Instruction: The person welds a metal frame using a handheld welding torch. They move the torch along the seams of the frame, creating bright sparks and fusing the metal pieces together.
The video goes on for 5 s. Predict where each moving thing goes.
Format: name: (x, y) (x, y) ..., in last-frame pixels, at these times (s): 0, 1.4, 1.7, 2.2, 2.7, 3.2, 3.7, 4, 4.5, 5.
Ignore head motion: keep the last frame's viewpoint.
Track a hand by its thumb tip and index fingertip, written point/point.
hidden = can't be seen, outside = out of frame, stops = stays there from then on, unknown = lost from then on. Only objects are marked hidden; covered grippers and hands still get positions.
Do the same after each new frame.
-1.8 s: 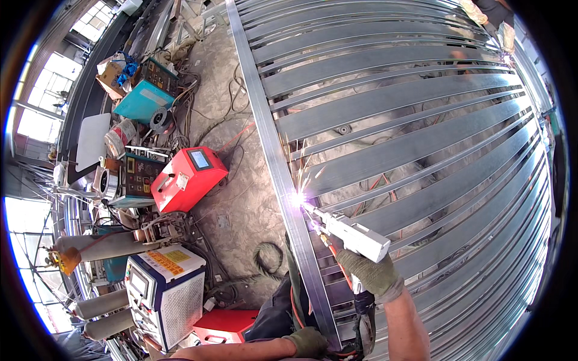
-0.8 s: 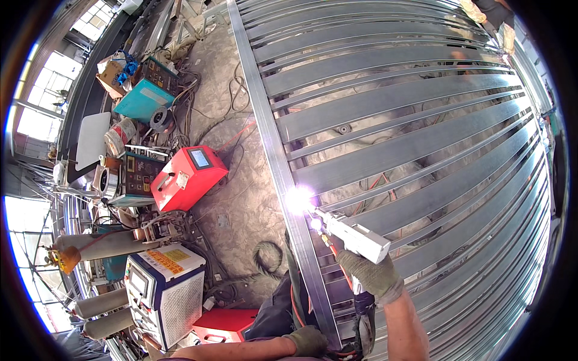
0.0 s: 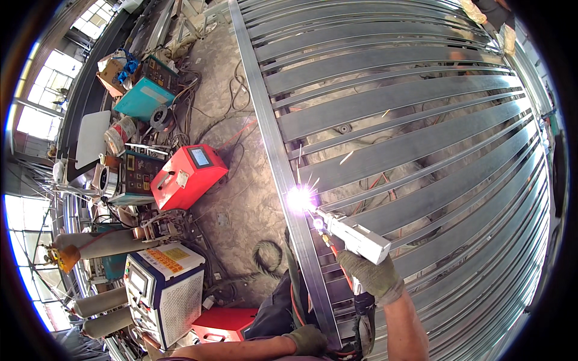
white handheld welding torch: (359, 239) (362, 243) (362, 244) (361, 244) (361, 246) (361, 247) (363, 250) (366, 250) (367, 258) (367, 256)
left hand: (320, 351)/(316, 347) (324, 352)/(322, 348) (324, 353)/(322, 349) (324, 354)/(322, 349) (325, 353)/(322, 349) (324, 354)/(322, 349) (323, 354)/(321, 349) (321, 353)/(320, 349) (337, 360)/(332, 353) (329, 360)/(323, 353)
right hand: (340, 259)/(344, 232) (348, 264)/(349, 243) (349, 265)/(348, 243) (348, 265)/(347, 244) (347, 267)/(348, 244) (347, 269)/(348, 244) (348, 272)/(349, 244) (349, 268)/(348, 249) (354, 276)/(354, 258) (345, 276)/(342, 254)

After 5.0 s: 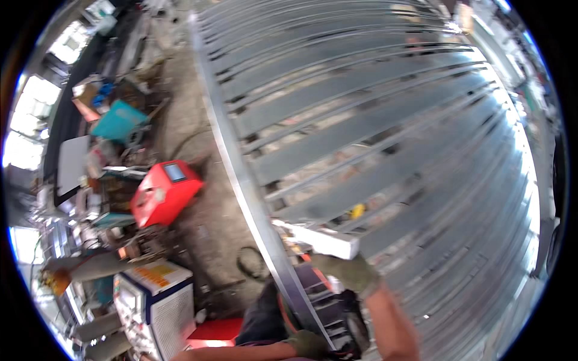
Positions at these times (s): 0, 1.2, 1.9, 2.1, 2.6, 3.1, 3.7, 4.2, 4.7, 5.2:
white handheld welding torch: (326, 241) (323, 257) (327, 257) (327, 257) (330, 258) (331, 258) (332, 260) (333, 262) stops
left hand: (320, 356)/(314, 350) outside/(321, 359) outside/(324, 359) outside/(323, 357) outside/(325, 359) outside/(324, 356) stops
right hand: (306, 263)/(302, 242) (312, 276)/(309, 261) (316, 279)/(314, 262) (316, 279)/(314, 262) (319, 279)/(317, 262) (319, 278)/(317, 263) (321, 281)/(319, 264) (322, 283)/(320, 265) (324, 287)/(322, 268) (326, 292)/(324, 266)

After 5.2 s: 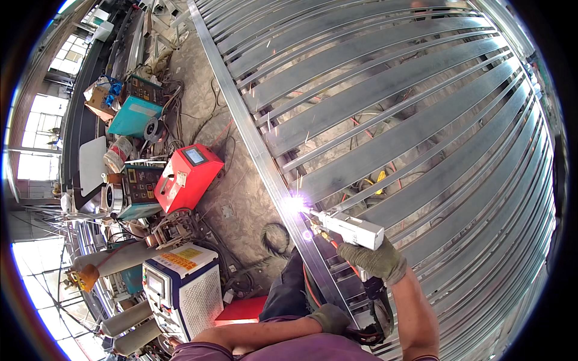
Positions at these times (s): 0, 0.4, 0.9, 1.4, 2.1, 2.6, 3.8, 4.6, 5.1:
left hand: (342, 329)/(339, 323) (340, 325)/(338, 323) (340, 323)/(338, 321) (339, 317)/(337, 316) (340, 319)/(339, 318) (342, 319)/(340, 317) (341, 317)/(339, 314) stops
right hand: (342, 256)/(341, 230) (342, 255)/(340, 230) (341, 252)/(339, 230) (338, 249)/(338, 226) (333, 242)/(335, 226) (333, 241)/(335, 226) (334, 244)/(336, 228) stops

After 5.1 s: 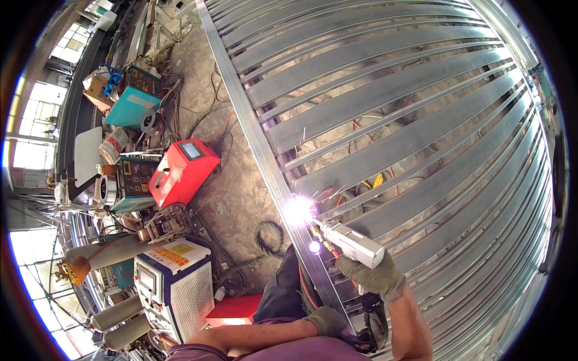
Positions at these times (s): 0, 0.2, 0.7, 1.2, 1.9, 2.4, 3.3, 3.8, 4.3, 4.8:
white handheld welding torch: (353, 244) (352, 243) (370, 257) (359, 252) (357, 252) (357, 252) (362, 255) (365, 262) stops
left hand: (335, 328)/(335, 327) (335, 329)/(334, 327) (338, 344)/(335, 339) (341, 346)/(339, 341) (339, 342)/(337, 338) (339, 343)/(338, 340) (338, 340)/(336, 336) (340, 343)/(337, 339) stops
right hand: (340, 265)/(340, 251) (340, 264)/(339, 250) (354, 278)/(357, 252) (345, 276)/(348, 249) (344, 274)/(343, 252) (343, 275)/(343, 255) (347, 275)/(346, 256) (350, 286)/(352, 265) stops

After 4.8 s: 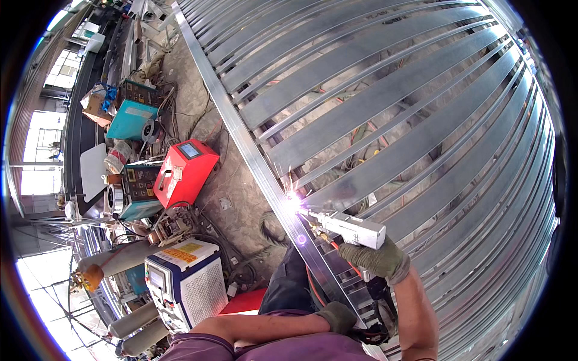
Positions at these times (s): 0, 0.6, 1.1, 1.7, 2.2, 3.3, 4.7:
white handheld welding torch: (353, 229) (354, 230) (354, 231) (355, 232) (356, 234) (358, 238) (361, 244)
right hand: (341, 255)/(340, 231) (341, 254)/(339, 232) (342, 254)/(341, 233) (343, 256)/(341, 235) (345, 259)/(344, 237) (346, 263)/(344, 241) (348, 269)/(349, 243)

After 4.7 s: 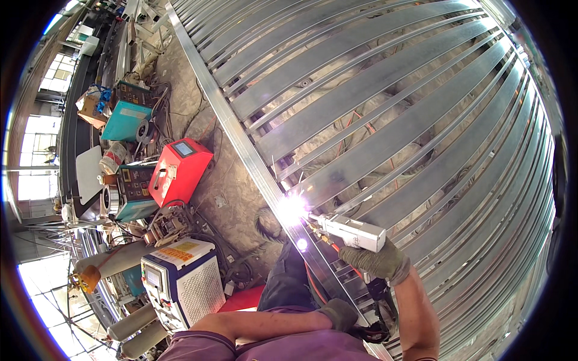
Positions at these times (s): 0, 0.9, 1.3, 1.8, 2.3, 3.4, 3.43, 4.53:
white handheld welding torch: (354, 232) (356, 236) (356, 236) (358, 238) (358, 240) (357, 245) (358, 247) (423, 282)
left hand: (344, 325)/(344, 323) (346, 325)/(345, 323) (347, 329)/(343, 324) (346, 325)/(345, 323) (347, 326)/(345, 324) (347, 329)/(344, 323) (346, 329)/(343, 324) (274, 216)/(288, 206)
right hand: (342, 257)/(342, 231) (344, 260)/(342, 234) (344, 261)/(343, 235) (346, 263)/(344, 237) (348, 264)/(346, 238) (346, 266)/(343, 245) (347, 267)/(345, 247) (408, 300)/(407, 285)

